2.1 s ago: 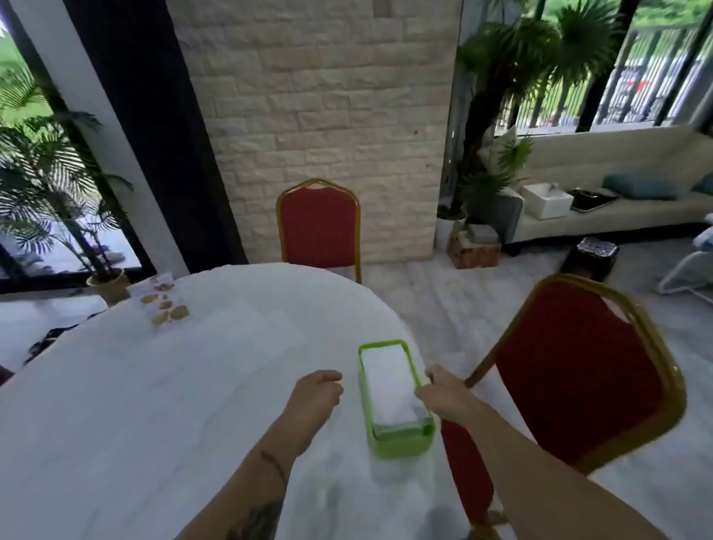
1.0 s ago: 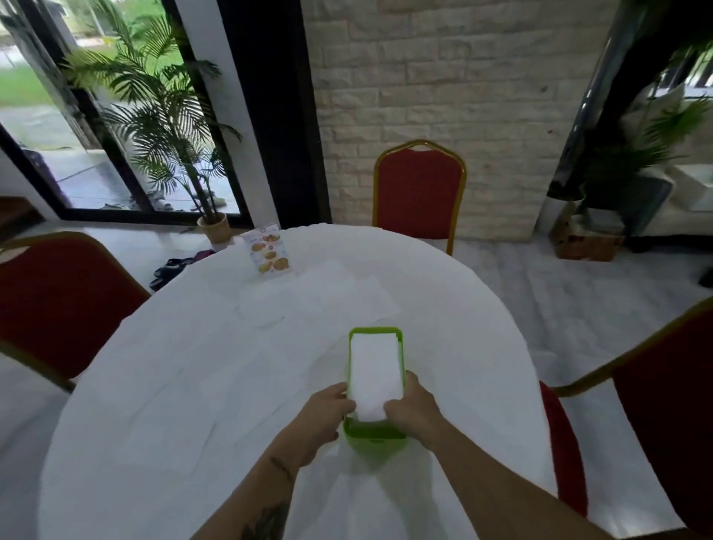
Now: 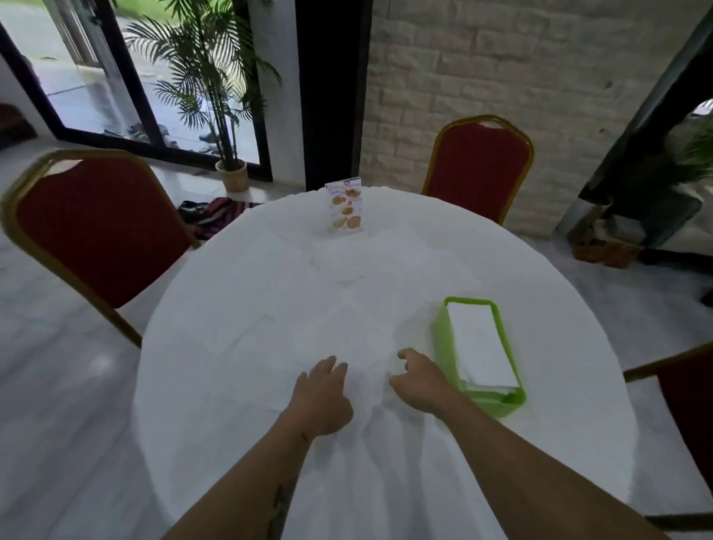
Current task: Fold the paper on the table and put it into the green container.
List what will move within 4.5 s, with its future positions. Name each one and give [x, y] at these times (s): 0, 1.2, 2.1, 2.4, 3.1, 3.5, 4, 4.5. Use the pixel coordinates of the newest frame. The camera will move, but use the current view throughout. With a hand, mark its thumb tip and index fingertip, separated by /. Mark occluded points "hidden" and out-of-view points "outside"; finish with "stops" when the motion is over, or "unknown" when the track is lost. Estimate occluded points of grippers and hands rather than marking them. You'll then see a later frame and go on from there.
white paper napkin: [363, 359] [350, 389] [350, 386] [371, 366] [477, 342] stops
white paper napkin: [258, 365] [258, 365] [258, 365] [258, 365] [258, 365] [258, 365] [258, 365] [319, 390]
left hand: [343, 395]/[343, 358] [306, 413]/[319, 399] [319, 432]/[331, 401] [338, 399]/[348, 372] [464, 380]/[464, 350] [458, 377]/[464, 358] [328, 387]/[310, 358] [313, 444]/[320, 400]
right hand: [393, 378]/[401, 353] [362, 416]/[357, 397] [369, 396]/[368, 396] [387, 368]/[400, 373] [512, 358]/[508, 357] [493, 368]/[486, 354] [414, 365]/[403, 345] [385, 428]/[387, 395]

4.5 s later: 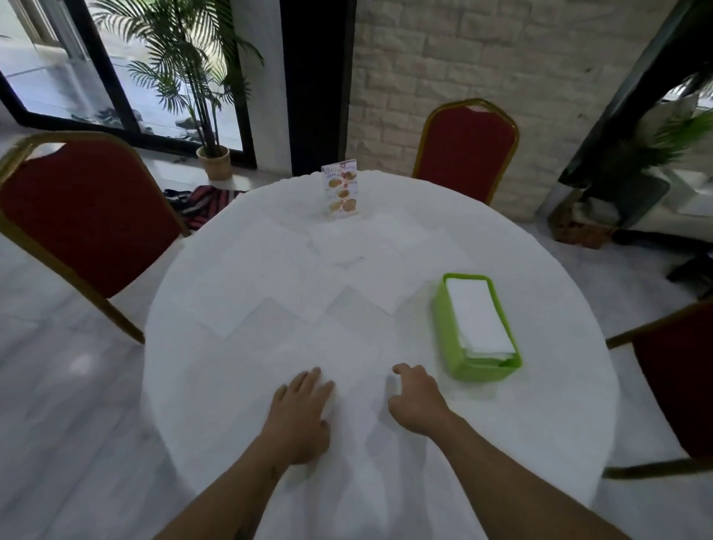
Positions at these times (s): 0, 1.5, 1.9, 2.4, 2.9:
white paper napkin: [329, 367] [364, 407] [390, 362] [480, 320] [477, 319]
left hand: [327, 416]/[332, 375] [329, 447]/[347, 409] [363, 366]/[367, 336] [453, 339]/[448, 311] [479, 349]/[471, 319]
right hand: [396, 399]/[396, 369] [373, 409]/[374, 411] [408, 343]/[409, 354] [522, 328]/[511, 330] [516, 331]/[513, 324]

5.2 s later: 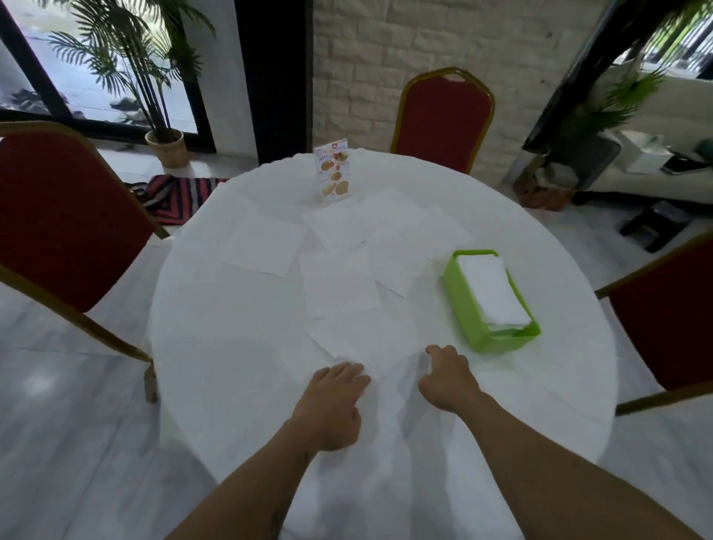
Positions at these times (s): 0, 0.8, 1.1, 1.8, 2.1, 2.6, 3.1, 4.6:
white paper napkin: [362, 337] [411, 373] [395, 370] [387, 370] [385, 369] [383, 362] [462, 268] [495, 291]
left hand: [356, 404]/[369, 369] [381, 410]/[399, 388] [365, 414]/[383, 377] [336, 385]/[357, 373] [347, 396]/[367, 367] [353, 382]/[364, 355] [438, 303]/[441, 276] [407, 312]/[393, 286]
right hand: [428, 378]/[429, 350] [445, 377]/[446, 362] [447, 386]/[463, 377] [419, 383]/[398, 366] [412, 381]/[412, 369] [405, 369]/[403, 363] [494, 277]/[496, 280] [469, 287]/[454, 272]

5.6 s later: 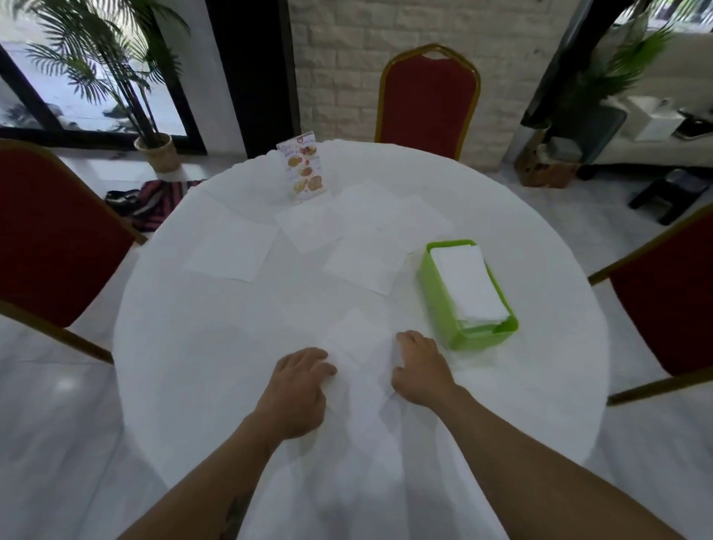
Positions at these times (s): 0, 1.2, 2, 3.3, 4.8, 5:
white paper napkin: [359, 351] [343, 382] [330, 396] [456, 271] [470, 285] [470, 285]
left hand: [316, 388]/[334, 367] [297, 406]/[303, 364] [299, 416]/[309, 372] [410, 322]/[413, 296] [394, 307]/[386, 287] [383, 298]/[376, 275]
right hand: [402, 370]/[399, 342] [371, 393]/[365, 370] [343, 404]/[352, 383] [482, 290]/[475, 264] [440, 295]/[425, 267] [416, 315]/[409, 294]

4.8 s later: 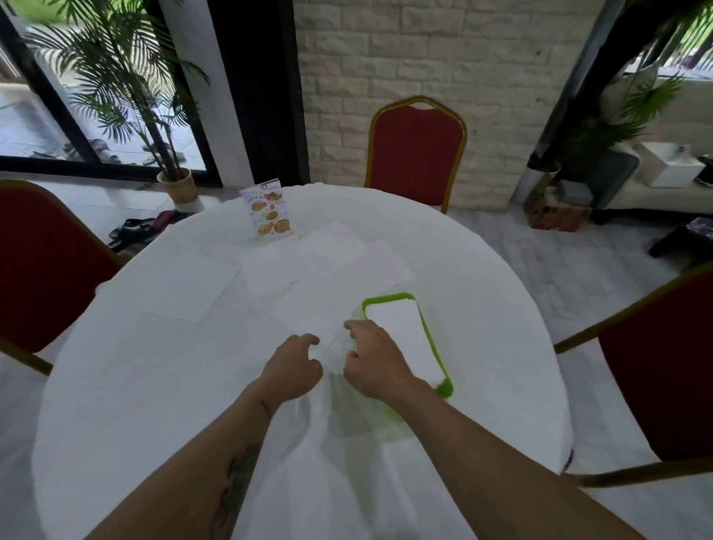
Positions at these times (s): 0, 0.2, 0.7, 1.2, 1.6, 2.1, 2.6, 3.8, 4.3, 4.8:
white paper napkin: [312, 312] [312, 312] [307, 331] [278, 403] [278, 422] [255, 431] [256, 431] [395, 341] [396, 342] [400, 350]
left hand: [315, 363]/[315, 340] [310, 352]/[312, 326] [286, 392]/[303, 352] [216, 472]/[259, 429] [211, 494]/[255, 451] [180, 469]/[207, 424] [198, 486]/[234, 441] [372, 385]/[375, 350] [384, 399]/[394, 362] [358, 353]/[374, 328]
right hand: [353, 356]/[348, 323] [334, 374]/[337, 349] [327, 402]/[338, 375] [322, 440]/[338, 404] [303, 449]/[313, 423] [259, 499]/[267, 447] [258, 455]/[273, 436] [432, 364]/[425, 362] [419, 386]/[414, 366] [431, 328]/[424, 309]

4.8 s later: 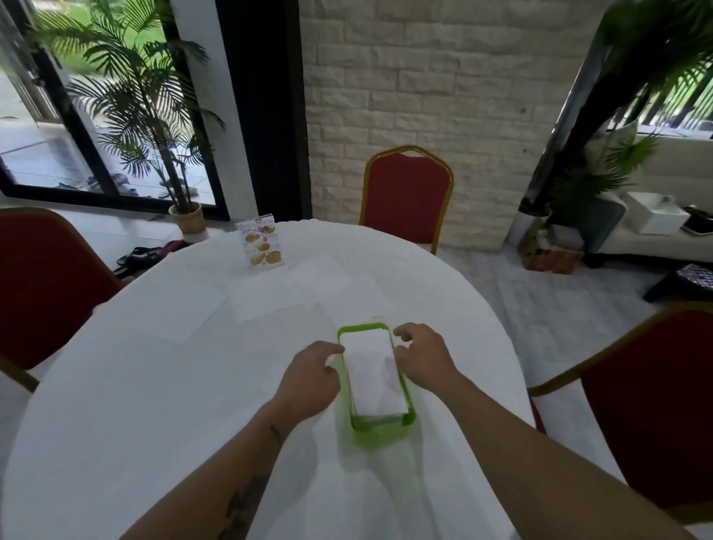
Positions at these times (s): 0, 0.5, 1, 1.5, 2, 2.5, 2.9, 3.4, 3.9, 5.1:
white paper napkin: [356, 301] [356, 301] [352, 301] [343, 306] [336, 308] [336, 309] [345, 303] [368, 362] [372, 369] [370, 377]
left hand: [326, 371]/[344, 349] [326, 313]/[332, 296] [333, 330]/[340, 312] [316, 326]/[326, 310] [310, 326]/[315, 306] [312, 331]/[325, 309] [314, 315]/[317, 296] [329, 358]/[335, 335] [341, 382]/[351, 355] [316, 310]/[311, 292]
right hand: [398, 351]/[394, 334] [400, 301]/[404, 292] [377, 304]/[384, 296] [370, 299]/[356, 294] [363, 302]/[361, 293] [347, 299]/[348, 300] [358, 287]/[355, 286] [390, 361]/[380, 360] [396, 365]/[394, 356] [362, 289]/[365, 279]

